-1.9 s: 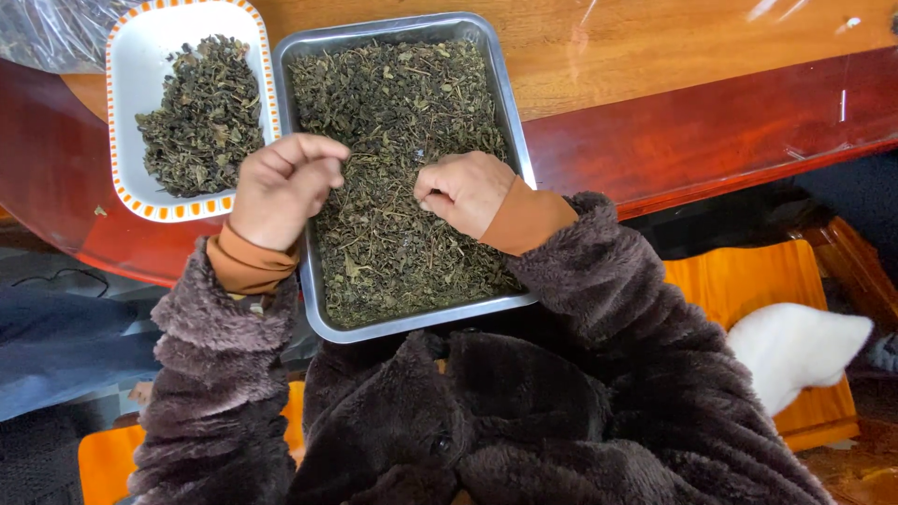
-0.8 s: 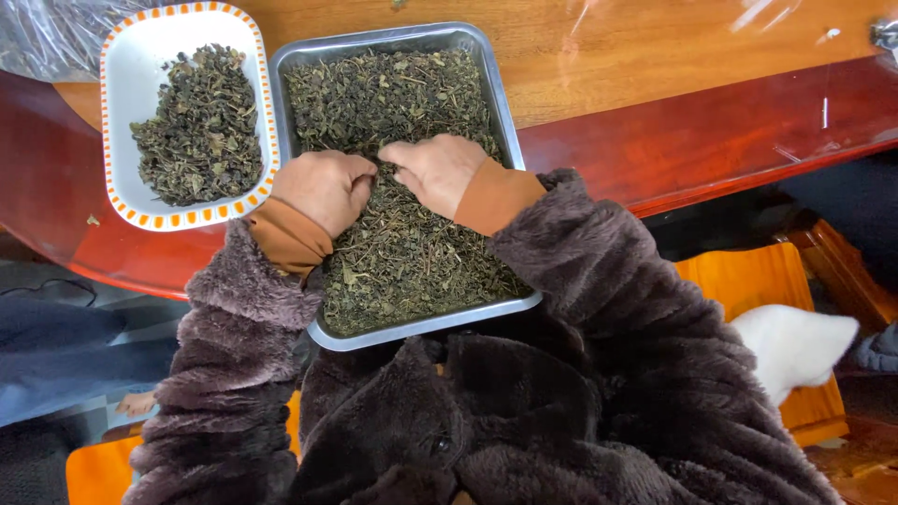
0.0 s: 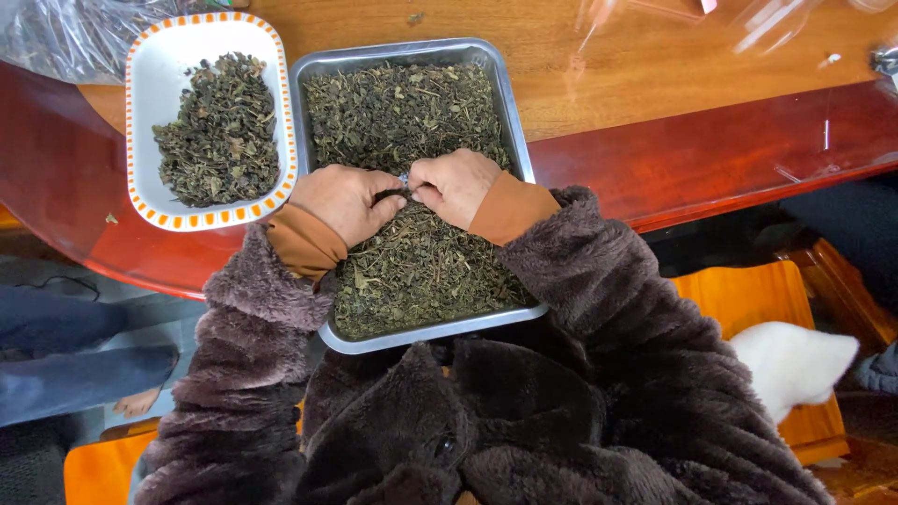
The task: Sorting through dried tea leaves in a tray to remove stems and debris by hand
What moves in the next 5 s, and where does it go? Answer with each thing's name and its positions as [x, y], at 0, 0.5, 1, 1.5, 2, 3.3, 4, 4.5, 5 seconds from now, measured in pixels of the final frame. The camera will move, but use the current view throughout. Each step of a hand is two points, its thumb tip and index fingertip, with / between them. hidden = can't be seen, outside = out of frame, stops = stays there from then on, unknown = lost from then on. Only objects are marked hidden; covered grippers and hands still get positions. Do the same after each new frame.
left hand: [394, 198]/[399, 188] [385, 178]/[389, 187] [379, 155]/[371, 163] [362, 152]/[360, 157] [370, 162]/[375, 153] [376, 169]/[383, 157] [397, 186]/[403, 178] [402, 194]/[406, 197] [395, 180]/[402, 186]
right hand: [417, 188]/[417, 188] [421, 169]/[417, 177] [425, 166]/[426, 171] [433, 179]/[427, 179] [438, 184]/[441, 187] [435, 157]/[434, 162] [422, 182]/[417, 190] [441, 152]/[439, 149] [425, 185]/[429, 190]

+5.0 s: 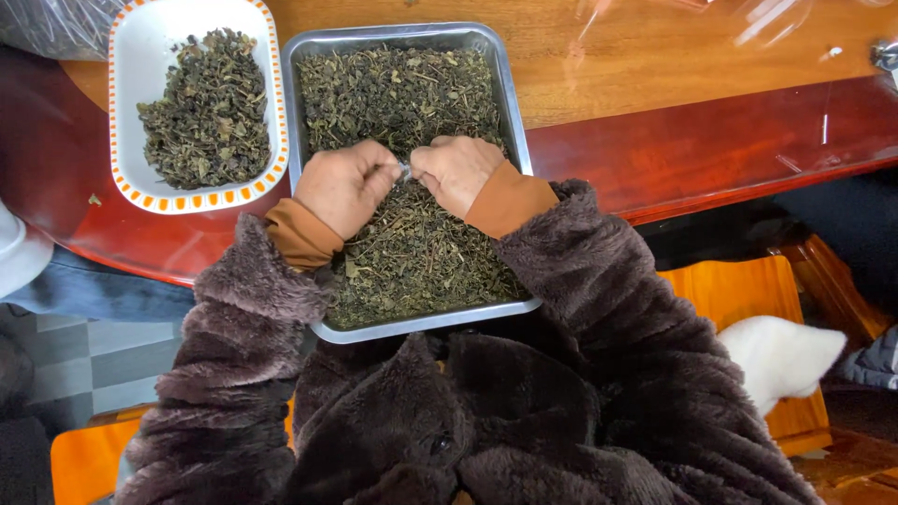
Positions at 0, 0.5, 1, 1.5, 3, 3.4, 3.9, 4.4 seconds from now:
left hand: [392, 168]/[399, 174] [389, 164]/[388, 162] [332, 207]/[341, 203] [389, 257]/[393, 247] [334, 183]/[340, 177] [331, 191]/[337, 174] [387, 475]/[430, 478] outside
right hand: [422, 174]/[426, 179] [433, 146]/[426, 151] [430, 157]/[426, 162] [411, 174]/[406, 173] [484, 259]/[478, 221] [420, 245]/[424, 221] [433, 204]/[432, 199] [420, 236]/[410, 224]

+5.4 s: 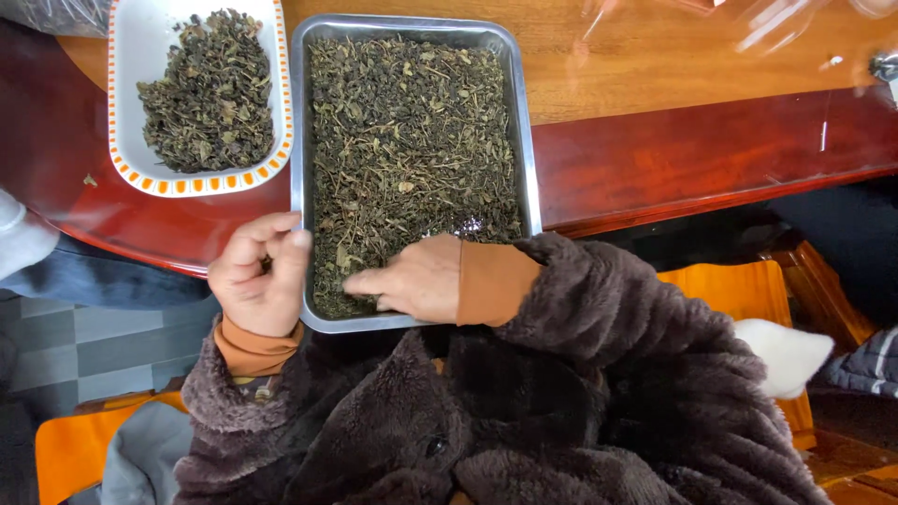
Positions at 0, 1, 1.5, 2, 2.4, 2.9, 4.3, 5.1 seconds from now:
left hand: [302, 232]/[289, 215] [307, 195]/[308, 186] [317, 185]/[325, 182] [378, 132]/[381, 113] [381, 132]/[385, 118] [386, 138]/[396, 131] [399, 111]/[409, 107] [406, 133]/[401, 131]
right hand: [379, 295]/[346, 285] [418, 172]/[408, 170] [443, 145]/[438, 147] [421, 124]/[412, 123] [406, 129]/[403, 126] [448, 78]/[447, 79] [421, 143]/[419, 135] [445, 95]/[437, 91]

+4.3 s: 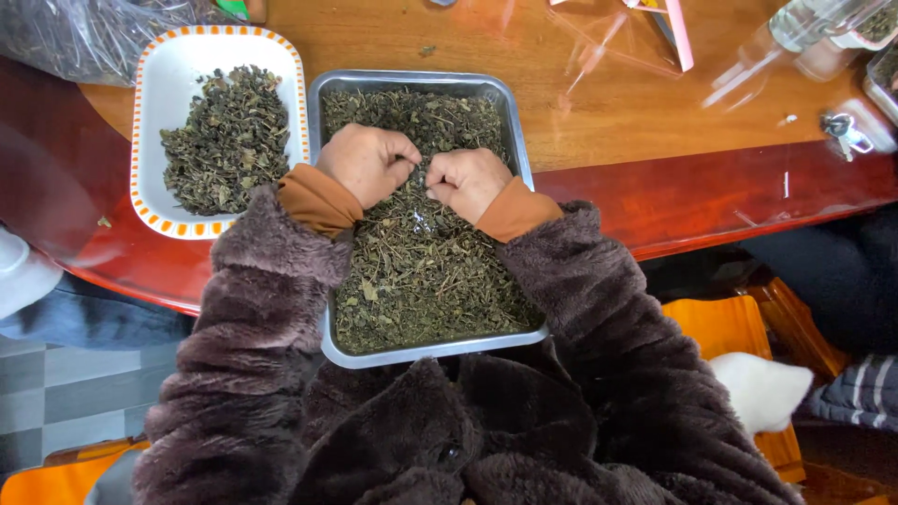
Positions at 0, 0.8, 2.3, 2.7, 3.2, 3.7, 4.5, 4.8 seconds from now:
left hand: [410, 160]/[419, 157] [414, 180]/[410, 178] [394, 136]/[403, 127] [390, 136]/[407, 128] [401, 136]/[417, 140] [422, 166]/[432, 161] [417, 161]/[419, 158] [433, 172]/[438, 176]
right hand: [429, 189]/[428, 182] [453, 147]/[446, 144] [446, 178]/[444, 168] [444, 161]/[442, 155] [463, 137]/[457, 141] [464, 128]/[468, 144] [450, 181]/[450, 170] [454, 178]/[456, 184]

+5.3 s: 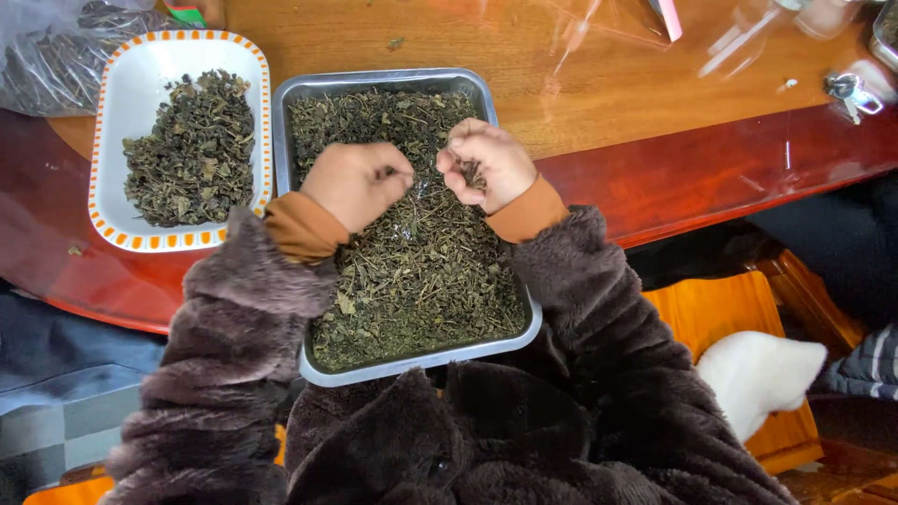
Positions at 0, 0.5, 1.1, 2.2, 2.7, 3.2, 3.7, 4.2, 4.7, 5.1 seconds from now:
small bunch of tea stems and debris: [471, 174] hidden hidden [465, 189] hidden hidden hidden hidden [482, 206] [475, 198]
left hand: [401, 176]/[411, 176] [330, 152]/[341, 143] [328, 158]/[340, 150] [332, 160]/[342, 149] [336, 158]/[344, 148] [339, 161]/[347, 149] [342, 162]/[348, 149] [339, 162]/[348, 148] [354, 160]/[360, 153] [370, 184]/[373, 178]
right hand: [448, 146]/[451, 147] [423, 190]/[424, 182] [423, 187]/[423, 183] [442, 171]/[435, 162] [455, 204]/[451, 203] [450, 211]/[450, 209] [438, 189]/[437, 198] [449, 204]/[452, 208] [452, 182]/[449, 180] [457, 187]/[455, 194]

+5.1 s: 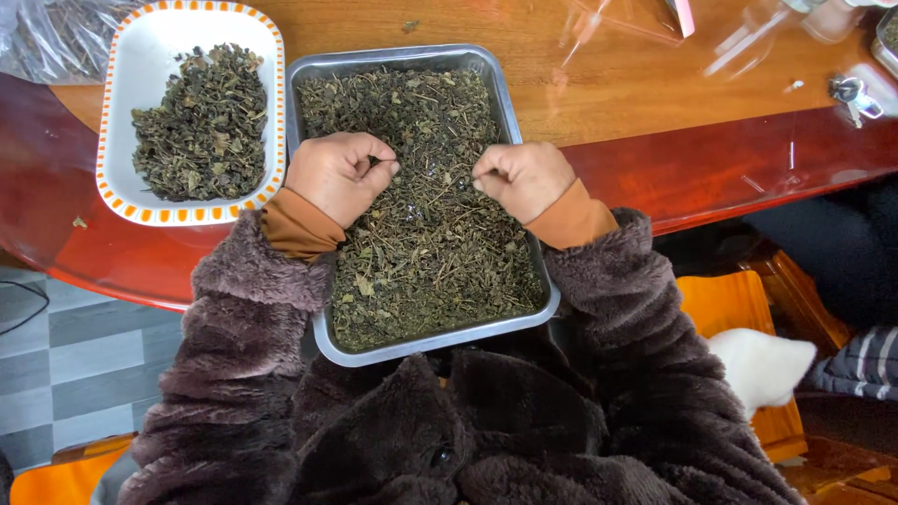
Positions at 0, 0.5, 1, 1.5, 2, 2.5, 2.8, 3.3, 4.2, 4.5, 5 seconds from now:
small bunch of tea stems and debris: [496, 181] [489, 169] [481, 156] [477, 163] [474, 170] [470, 177] [473, 175] [478, 173] [459, 165] hidden hidden
small bunch of tea stems and debris: hidden hidden hidden hidden [341, 162] [333, 169] [335, 161] [334, 153] [321, 145] [301, 141] [300, 143]
left hand: [389, 165]/[392, 159] [370, 142]/[375, 134] [389, 187]/[388, 179] [386, 169]/[394, 171] [353, 135]/[355, 131] [360, 144]/[353, 136] [354, 140]/[367, 126] [339, 132]/[354, 123] [326, 119]/[336, 109] [295, 98]/[313, 99] [299, 99]/[315, 103]
right hand: [477, 171]/[474, 178] [471, 180]/[469, 182] [463, 134]/[460, 134] [434, 162]/[428, 166] [432, 206]/[432, 202] [444, 148]/[446, 159] [441, 159]/[446, 164] [444, 145]/[453, 154] [449, 145]/[447, 143] [379, 171]/[371, 180] [407, 187]/[394, 188]

